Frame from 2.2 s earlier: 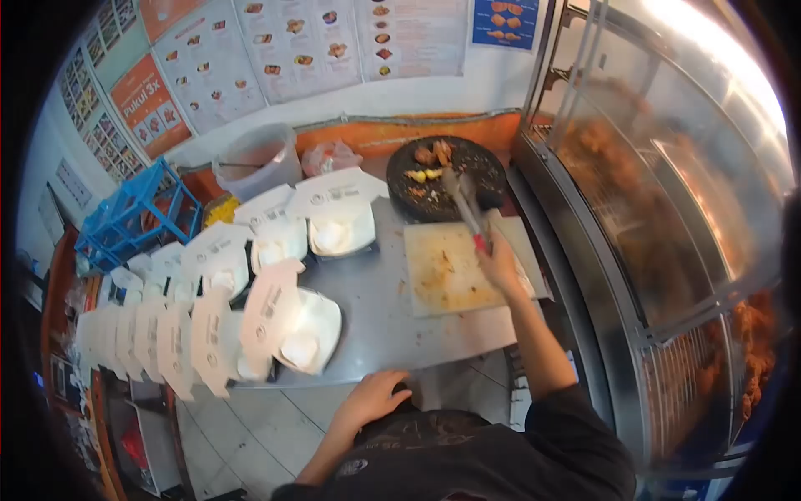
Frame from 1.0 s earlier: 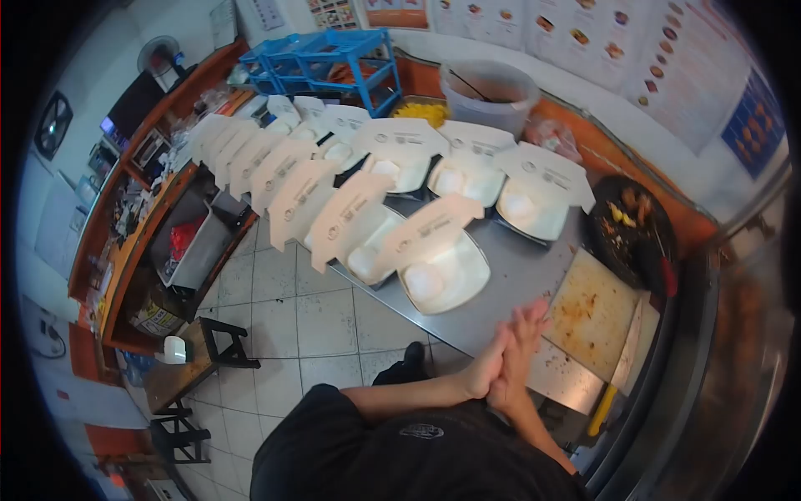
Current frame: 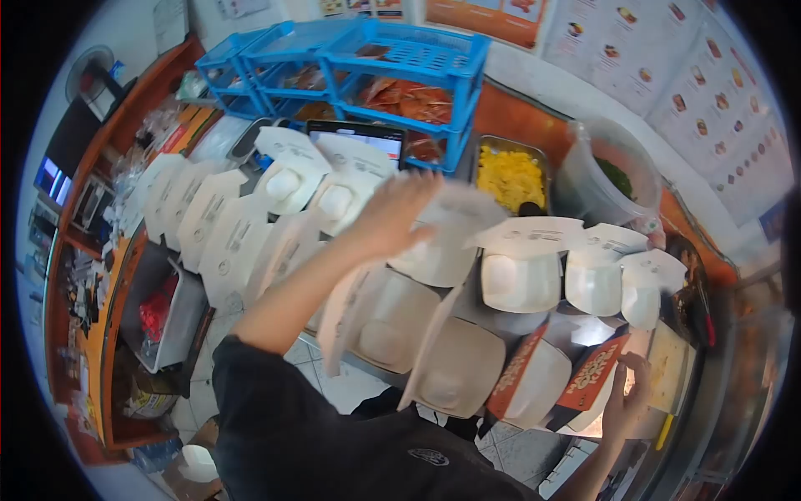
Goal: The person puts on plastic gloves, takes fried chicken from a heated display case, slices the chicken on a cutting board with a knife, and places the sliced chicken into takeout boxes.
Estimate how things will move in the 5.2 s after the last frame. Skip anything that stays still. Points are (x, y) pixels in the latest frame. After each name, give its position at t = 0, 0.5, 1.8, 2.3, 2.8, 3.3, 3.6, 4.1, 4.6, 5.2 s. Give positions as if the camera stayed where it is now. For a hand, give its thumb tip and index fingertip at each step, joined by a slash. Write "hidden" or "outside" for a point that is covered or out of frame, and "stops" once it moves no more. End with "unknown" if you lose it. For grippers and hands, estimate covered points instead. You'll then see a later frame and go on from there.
left hand: (425, 223)/(437, 181) (262, 193)/(270, 179) (224, 159)/(242, 160) outside outside outside outside unknown
right hand: (623, 365)/(621, 362) (535, 435)/(539, 431) outside outside outside outside outside unknown

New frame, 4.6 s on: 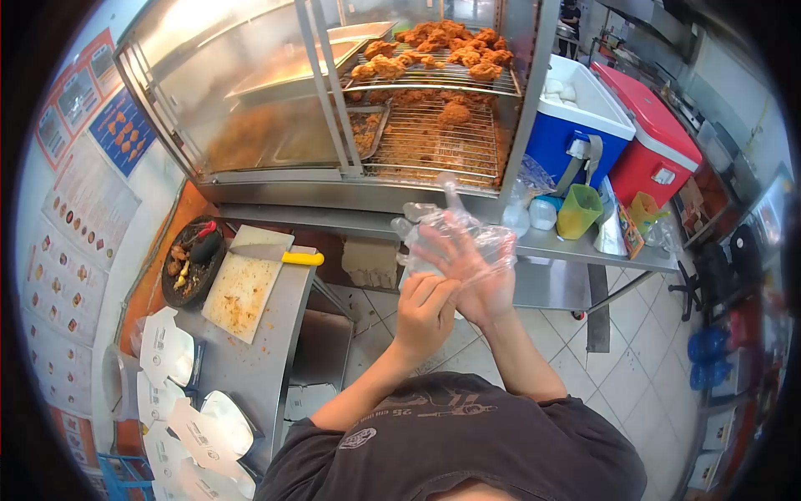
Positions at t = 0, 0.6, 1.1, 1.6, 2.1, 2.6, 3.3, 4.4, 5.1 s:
left hand: (456, 291)/(455, 285) (407, 289)/(405, 288) (431, 296)/(442, 277) (329, 284)/(351, 278) (444, 275)/(449, 258) (322, 97)/(300, 84) (333, 116)/(310, 101) (324, 107)/(305, 91) (193, 352)/(188, 349)
right hand: (514, 234)/(446, 220) (431, 218)/(372, 210) (390, 210)/(376, 221) (357, 240)/(283, 272) (361, 156)/(334, 179) outside outside outside (247, 314)/(235, 306)

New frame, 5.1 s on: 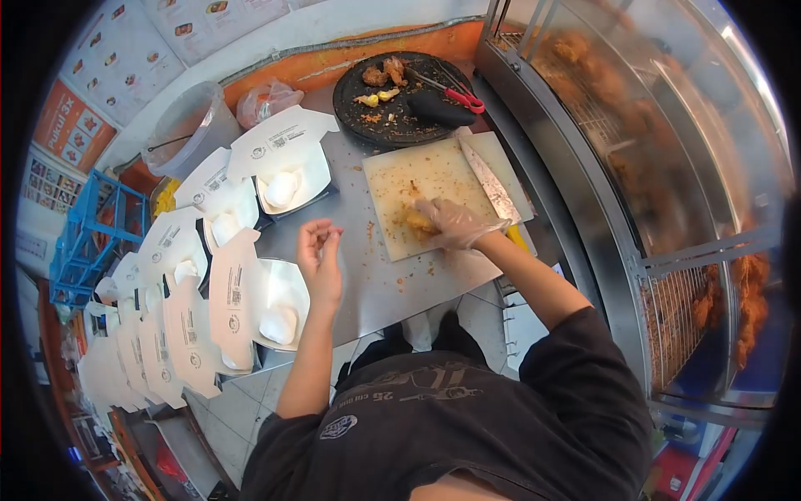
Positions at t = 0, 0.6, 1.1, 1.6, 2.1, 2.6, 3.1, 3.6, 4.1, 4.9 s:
yellow-handled knife: (496, 194) (496, 194) (496, 194) (496, 194) (530, 238) (493, 218) (484, 221) (480, 213) (462, 213) (439, 223)
breaded chicken fillet: (432, 218) (450, 156) (459, 192) (470, 206) stops
breaded chicken fillet: (418, 222) (440, 220) (431, 218) (428, 222) (422, 231) stops
left hand: (333, 234)/(328, 222) (389, 222)/(381, 208) (426, 231)/(421, 206) (431, 225)/(421, 200) (421, 160)/(414, 159) (518, 190)/(522, 170) (503, 186)/(511, 164) (498, 170)/(506, 148) (477, 176)/(482, 156) (457, 193)/(465, 170)
right hand: (427, 239)/(419, 210) (484, 178)/(479, 153) (471, 211)/(465, 185) (485, 218)/(489, 186) (527, 239)/(532, 226) (511, 247)/(515, 243) (496, 245)/(499, 236) (496, 244)/(497, 237) (479, 251)/(479, 240) (444, 259)/(450, 247)

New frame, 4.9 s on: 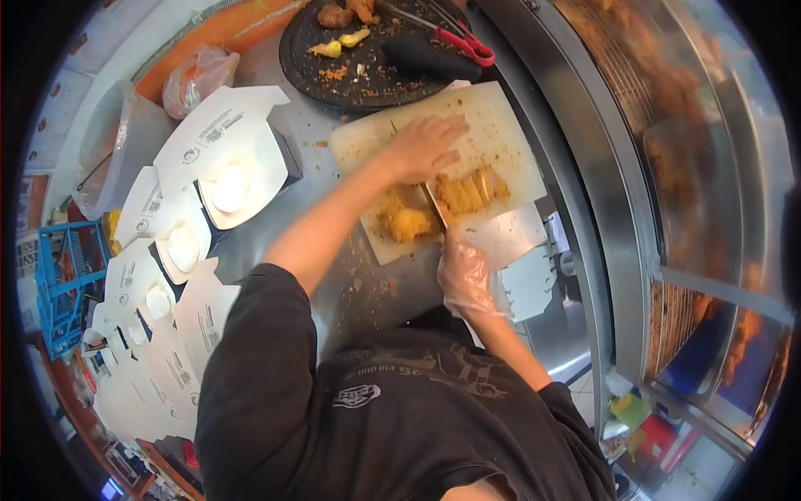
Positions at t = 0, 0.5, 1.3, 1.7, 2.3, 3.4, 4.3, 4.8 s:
yellow-handled knife: (433, 204) (420, 212) (391, 229) (414, 204) (476, 137) stops
breaded chicken fillet: (471, 190) (471, 190) (471, 190) (471, 190) (459, 191) (243, 331) (249, 327) (249, 327)
breaded chicken fillet: (412, 223) (412, 223) (412, 223) (412, 223) (412, 223) (412, 223) (385, 197) hidden
left hand: (457, 172)/(466, 141) (442, 162)/(461, 119) (398, 177)/(412, 136) (413, 137)/(416, 90) (323, 309)/(324, 288) (303, 367)/(265, 360) (230, 420)/(210, 420) (196, 414)/(180, 401)
right hand: (443, 257)/(449, 242) (437, 262)/(439, 250) (420, 279)/(418, 272) (439, 244)/(436, 239) (449, 195)/(490, 158) (242, 327)/(225, 306) (352, 224)/(362, 196) (210, 358)/(201, 349)

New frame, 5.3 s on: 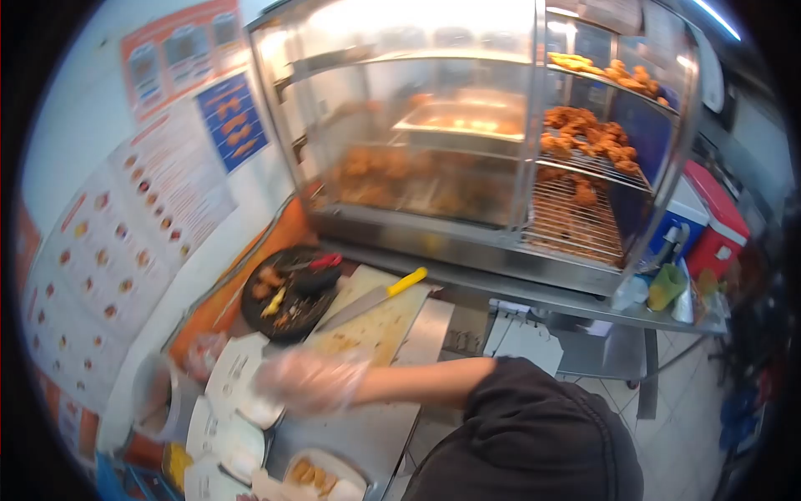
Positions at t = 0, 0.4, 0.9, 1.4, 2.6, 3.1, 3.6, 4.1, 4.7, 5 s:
long breaded chicken fillet: hidden hidden hidden hidden hidden hidden (557, 39) (525, 85) (455, 185) (399, 264)
golden breaded chicken strip: hidden hidden (564, 60) (564, 65) (554, 65) (550, 70) (550, 70) hidden hidden hidden
left hand: (267, 480)/(243, 476) (448, 273)/(448, 273) (471, 207)/(470, 206) (465, 213)/(463, 214) (465, 218)/(461, 219) (461, 219)/(457, 221) (459, 223)/(455, 225) (466, 245)/(464, 244) (327, 373)/(327, 377) (327, 394)/(326, 398)
right hand: (307, 352)/(300, 349) (577, 53)/(580, 50) (560, 51)/(559, 51) (572, 69)/(568, 67) (545, 55)/(543, 53) (551, 42)/(550, 45) (556, 46)/(562, 43) (558, 75)/(547, 68) (552, 103)/(548, 80) (409, 267)/(402, 244)

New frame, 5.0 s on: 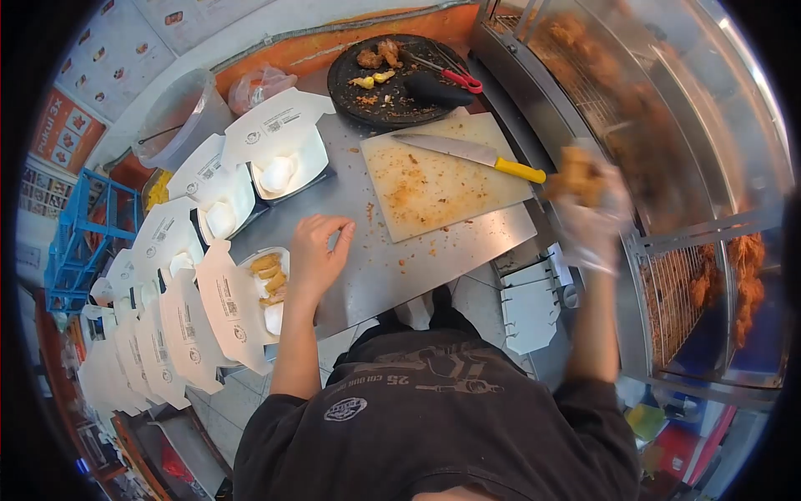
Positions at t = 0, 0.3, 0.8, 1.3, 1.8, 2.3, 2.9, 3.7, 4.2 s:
yellow-handled knife: (473, 154) (473, 154) (473, 154) (473, 154) (473, 154) (484, 157) (487, 173) (478, 174) (475, 175)
long breaded chicken fillet: (573, 179) (404, 201) (427, 197) (412, 193) (418, 194) stops
small breaded chicken fillet: (588, 183) (428, 199) (468, 187) (479, 181) (467, 177) (477, 148) stops
left hand: (351, 226)/(347, 227) (336, 235)/(332, 236) (371, 202)/(369, 201) (388, 200)/(386, 198) (382, 184)/(380, 183) (416, 155)/(418, 151) (510, 136)/(501, 135) (498, 143)/(484, 148) (491, 144)/(477, 150)
right hand: (565, 183)/(583, 156) (415, 217)/(414, 192) (458, 197)/(463, 170) (417, 203)/(408, 184) (475, 197)/(460, 168) (517, 175)/(514, 161) (507, 205)/(509, 201) (494, 204)/(495, 199) (491, 199)/(493, 202)

